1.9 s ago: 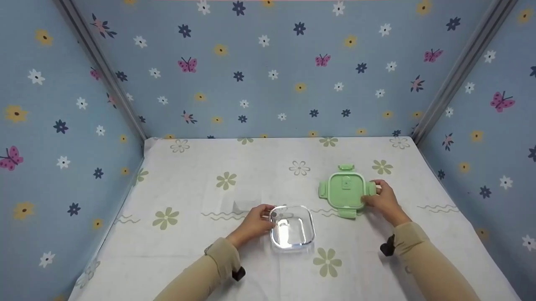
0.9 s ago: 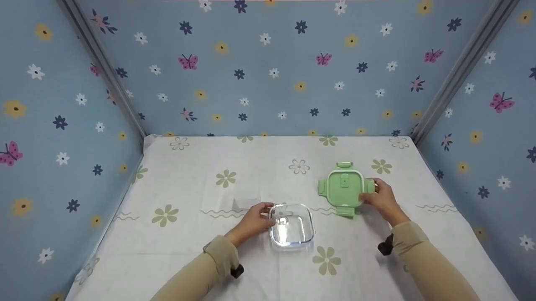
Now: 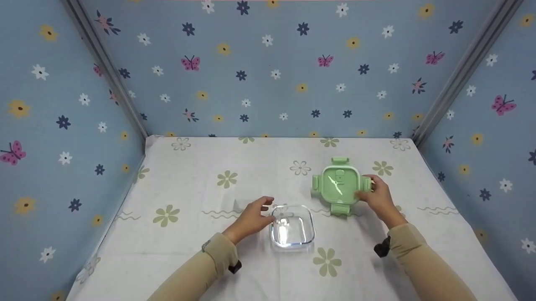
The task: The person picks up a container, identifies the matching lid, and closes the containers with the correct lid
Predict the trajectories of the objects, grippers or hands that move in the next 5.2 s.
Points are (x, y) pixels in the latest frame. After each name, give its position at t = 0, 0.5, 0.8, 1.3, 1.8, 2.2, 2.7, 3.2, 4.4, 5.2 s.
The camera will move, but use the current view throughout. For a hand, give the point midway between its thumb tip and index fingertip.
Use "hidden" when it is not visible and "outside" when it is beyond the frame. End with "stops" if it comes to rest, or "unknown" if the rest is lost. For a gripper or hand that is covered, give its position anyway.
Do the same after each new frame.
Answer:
green plastic lid with locking flaps: (340, 186) (338, 182) (334, 180) (330, 180) (324, 180) (319, 183) (314, 185) (308, 187) (300, 189) (298, 196)
left hand: (269, 204) (269, 199) (270, 195) (270, 188) (273, 183) (274, 182) (277, 182) (278, 184) (270, 191) (266, 192)
right hand: (352, 181) (350, 179) (347, 176) (343, 176) (338, 178) (333, 179) (329, 181) (323, 183) (319, 187) (316, 191)

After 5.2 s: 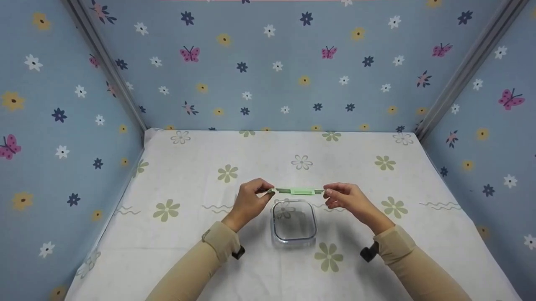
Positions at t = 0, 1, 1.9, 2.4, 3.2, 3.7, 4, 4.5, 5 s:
green plastic lid with locking flaps: (300, 191) (301, 195) (303, 198) (300, 202) (299, 210) (298, 215) (298, 216) (297, 219) (296, 221)
left hand: (268, 187) (269, 191) (272, 189) (271, 191) (270, 200) (269, 206) (269, 208) (268, 211) (267, 211)
right hand: (318, 187) (319, 191) (320, 190) (317, 194) (313, 198) (311, 203) (310, 204) (309, 207) (307, 208)

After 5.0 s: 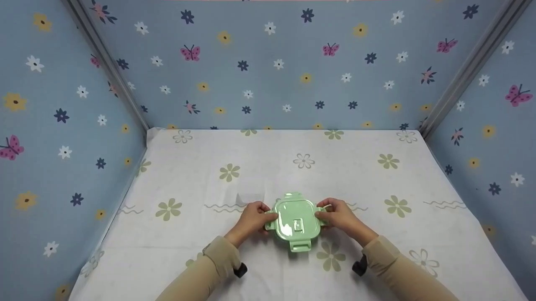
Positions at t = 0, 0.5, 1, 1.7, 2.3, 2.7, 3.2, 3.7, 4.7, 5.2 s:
left hand: (268, 211) (272, 208) (272, 207) (274, 207) (273, 208) (278, 206) (277, 208) (277, 208) (281, 203) (280, 203)
right hand: (309, 207) (308, 208) (308, 209) (310, 211) (311, 210) (312, 204) (305, 195) (298, 195) (304, 202) (311, 205)

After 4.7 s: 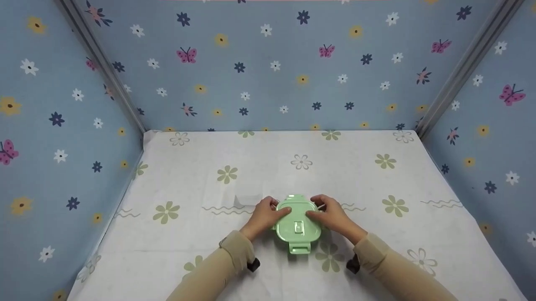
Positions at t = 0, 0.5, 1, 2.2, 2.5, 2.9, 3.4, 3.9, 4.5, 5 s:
right hand: (302, 203) (309, 206) (313, 210) (309, 214) stops

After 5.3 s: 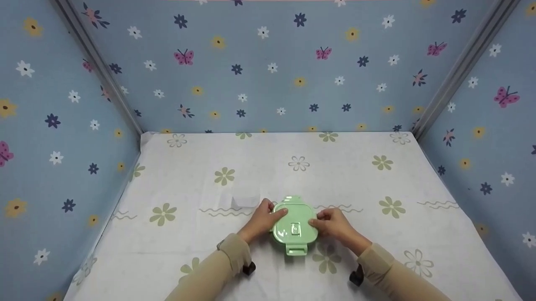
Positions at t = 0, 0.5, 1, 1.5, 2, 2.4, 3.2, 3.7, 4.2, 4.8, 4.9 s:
left hand: (274, 206) (274, 206) (274, 206) (273, 206) (273, 206) (273, 206) (274, 206) (271, 210) (264, 215) (266, 218) (267, 220)
right hand: (305, 218) (305, 213) (296, 205) (294, 199) (293, 202) stops

